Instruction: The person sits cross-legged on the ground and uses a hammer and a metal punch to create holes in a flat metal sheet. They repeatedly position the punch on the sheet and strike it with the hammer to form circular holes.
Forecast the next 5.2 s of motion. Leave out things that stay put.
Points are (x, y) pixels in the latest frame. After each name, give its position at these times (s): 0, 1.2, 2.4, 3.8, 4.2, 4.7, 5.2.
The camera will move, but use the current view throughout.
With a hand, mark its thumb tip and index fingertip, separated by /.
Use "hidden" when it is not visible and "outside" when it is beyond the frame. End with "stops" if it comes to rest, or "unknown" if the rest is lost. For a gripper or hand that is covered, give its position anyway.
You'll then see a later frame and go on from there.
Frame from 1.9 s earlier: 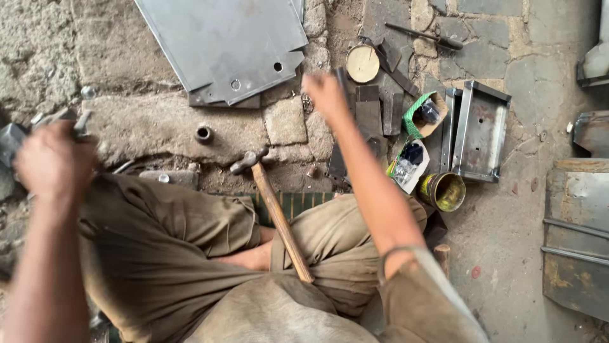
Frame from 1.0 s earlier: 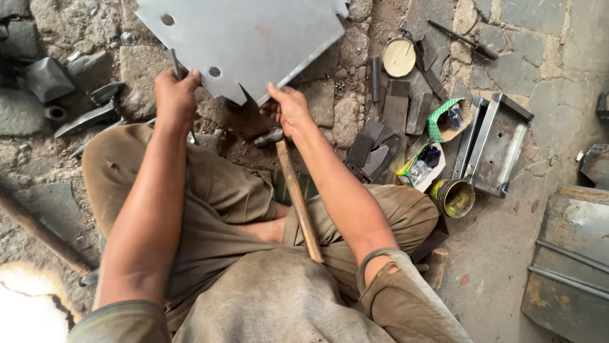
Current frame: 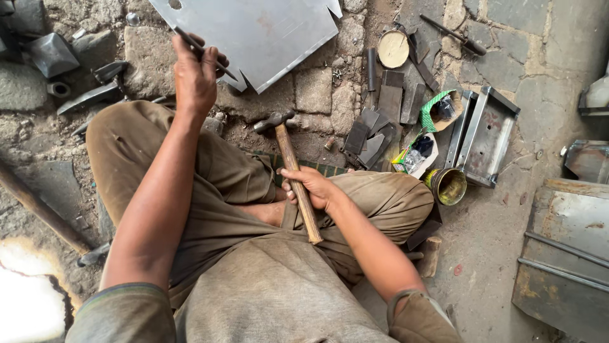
notched grey metal sheet: (255, 34) (255, 34) (283, 6) (251, 30) (258, 34) stops
wooden-handled ball-peen hammer: (294, 173) (337, 141) (299, 87) (298, 182) (298, 182) (298, 176) (503, 195)
slim metal punch: (205, 53) (251, 57) (217, 18) (176, 30) (201, 51) (231, 53) (252, 64)
left hand: (208, 47)/(198, 44) (241, 56)/(239, 52) (231, 27)/(215, 18) (200, 41)/(192, 36) (201, 41)/(192, 35) (236, 45)/(231, 40) (253, 73)/(249, 67)
right hand: (286, 170)/(286, 172) (342, 161)/(335, 166) (300, 104)/(299, 108) (270, 73)/(273, 80) (286, 111)/(298, 103) (285, 175)/(289, 175) (458, 162)/(435, 143)

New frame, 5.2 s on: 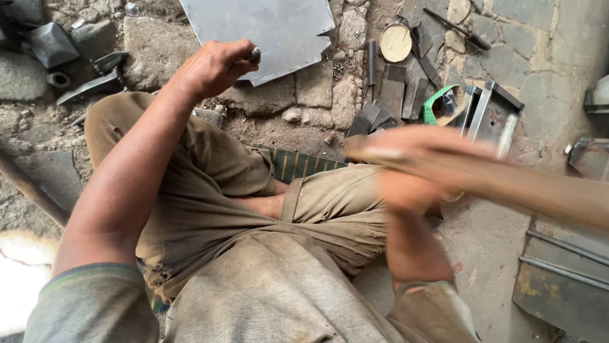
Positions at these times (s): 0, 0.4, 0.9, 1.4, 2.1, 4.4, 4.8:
notched grey metal sheet: (262, 30) (262, 30) (274, 1) (285, 4) outside (253, 21) (249, 19)
wooden-handled ball-peen hammer: (504, 186) (329, 126) (325, 87) (295, 90) (297, 166) (314, 113) (315, 140)
slim metal punch: (254, 56) (236, 45) outside (213, 8) (163, 10) (256, 60) (167, 34)
left hand: (254, 65)/(250, 59) (241, 49)/(236, 48) (226, 14)/(216, 9) (231, 20)/(216, 12) (191, 15)/(178, 12) (256, 62)/(253, 57) (198, 43)/(185, 41)
right hand: (459, 152)/(436, 132) (327, 154)/(328, 154) (327, 119)/(322, 121) (293, 109)/(299, 117) (302, 118)/(308, 117) (326, 145)/(333, 147) (316, 153)/(312, 160)

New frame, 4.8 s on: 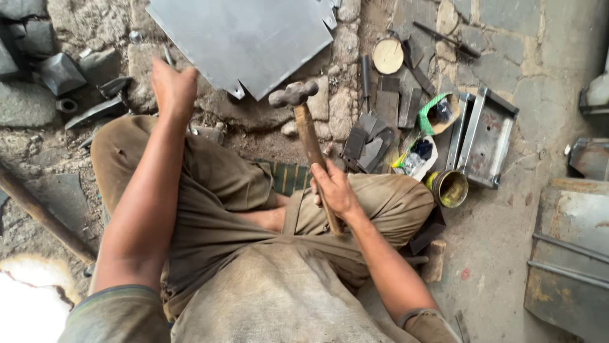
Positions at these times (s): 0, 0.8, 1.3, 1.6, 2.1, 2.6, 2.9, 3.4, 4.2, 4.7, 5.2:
notched grey metal sheet: (245, 40) (273, 21) (266, 17) outside (250, 23) (248, 48) (247, 49) stops
wooden-handled ball-peen hammer: (313, 152) (291, 103) (297, 150) (295, 175) (295, 175) (295, 175) (295, 175) (293, 165) (509, 148) (399, 120) (365, 115)
slim metal punch: (168, 57) (211, 33) (203, 28) outside (226, 58) (169, 65) (168, 65) (205, 61) (244, 61) (248, 69) (246, 69)
left hand: (197, 64)/(186, 62) (228, 40)/(209, 33) (225, 34)/(214, 28) outside (230, 55)/(233, 54) (193, 63)/(190, 66) (188, 69)/(187, 69) (206, 51)/(201, 49) (247, 75)/(244, 66) (248, 80)/(246, 72) (248, 81)/(246, 73)
right hand: (315, 165)/(312, 172) (291, 124)/(294, 127) (298, 151)/(295, 167) (301, 125)/(306, 119) (271, 60)/(268, 67) (269, 76)/(268, 82) (268, 77)/(267, 84) (284, 169)/(285, 172) (434, 157)/(418, 140) (412, 159)/(385, 148) (366, 135)/(352, 137)

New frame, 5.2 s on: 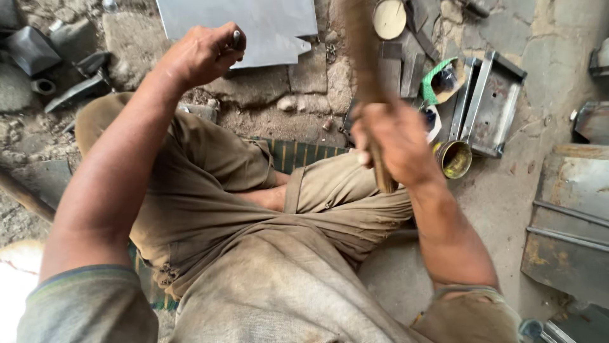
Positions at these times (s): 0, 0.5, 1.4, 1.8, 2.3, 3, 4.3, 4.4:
notched grey metal sheet: (240, 21) (240, 21) (231, 5) (191, 13) stops
wooden-handled ball-peen hammer: (369, 86) (324, 112) (296, 161) (296, 161) (296, 161) (295, 160) (307, 100) (349, 96)
slim metal punch: (236, 40) (234, 41) (181, 52) (117, 47) (100, 43) (190, 35) (235, 44) (233, 46)
left hand: (239, 54)/(236, 45) (236, 49)/(232, 47) (203, 60)/(200, 60) (143, 49)/(139, 45) (118, 44)/(116, 41) (198, 29)/(191, 26) (239, 52)/(228, 45) (237, 55)/(226, 48)
right hand: (370, 108)/(354, 112) (335, 139)/(329, 149) (302, 32)/(297, 47) (253, 56)/(255, 60) (248, 54)/(251, 62) (288, 155)/(286, 159) (314, 118)/(315, 131) (359, 124)/(346, 136)

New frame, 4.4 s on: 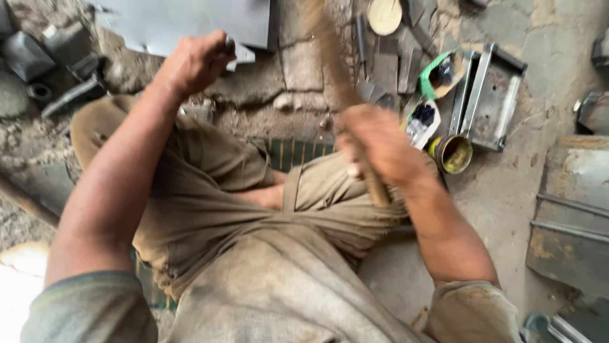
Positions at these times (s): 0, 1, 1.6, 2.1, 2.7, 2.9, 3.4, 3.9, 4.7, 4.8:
notched grey metal sheet: (183, 21) (183, 21) outside (180, 3) (227, 3) (225, 7) (224, 7) stops
wooden-handled ball-peen hammer: (343, 91) (305, 139) (303, 151) (303, 151) (303, 151) (303, 151) (303, 151) (304, 153) (307, 103) (300, 135)
slim metal punch: (228, 46) (231, 48) (216, 51) outside (285, 47) (259, 38) (220, 43) (217, 35) (220, 35) (203, 18)
left hand: (233, 54)/(222, 48) (235, 57)/(226, 49) (193, 53)/(211, 35) (181, 61)/(200, 40) (190, 45)/(193, 47) (198, 51)/(198, 53) (188, 50)/(185, 56) (224, 43)/(218, 34) (220, 44)/(218, 41) (213, 32)/(210, 28)
right hand: (354, 119)/(342, 132) (305, 132)/(306, 149) (216, 53)/(222, 49) outside (297, 42)/(296, 37) (261, 36)/(262, 26) (213, 33)/(215, 28) (276, 118)/(301, 89) (295, 101)/(299, 107) (291, 119)/(290, 130)

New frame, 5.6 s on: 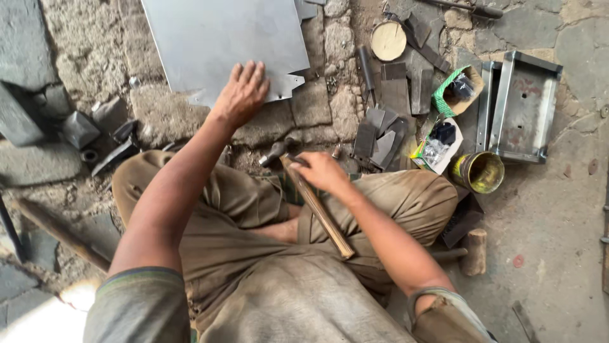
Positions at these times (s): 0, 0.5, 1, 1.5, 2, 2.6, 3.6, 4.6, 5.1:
notched grey metal sheet: (228, 46) (188, 25) (242, 50) (243, 57) (244, 59) (245, 64) (277, 59) (281, 61) (282, 61)
slim metal punch: (299, 161) (312, 132) (329, 96) (311, 92) (304, 93) (313, 85) (308, 80) (312, 80) (314, 79)
left hand: (258, 92)/(271, 72) (184, 51)/(155, 46) (271, 100)/(264, 58) (270, 102)/(265, 59) (270, 104)/(265, 61) (268, 107)/(264, 64) (273, 75)/(265, 39) (276, 81)/(264, 38) (279, 77)/(265, 39)
right hand: (293, 164)/(296, 156) (219, 142)/(219, 122) (333, 98)/(333, 92) (313, 93)/(314, 87) (295, 95)/(294, 91) (307, 71)/(304, 75) (314, 81)/(314, 78) (292, 68)/(294, 68) (299, 95)/(299, 91)

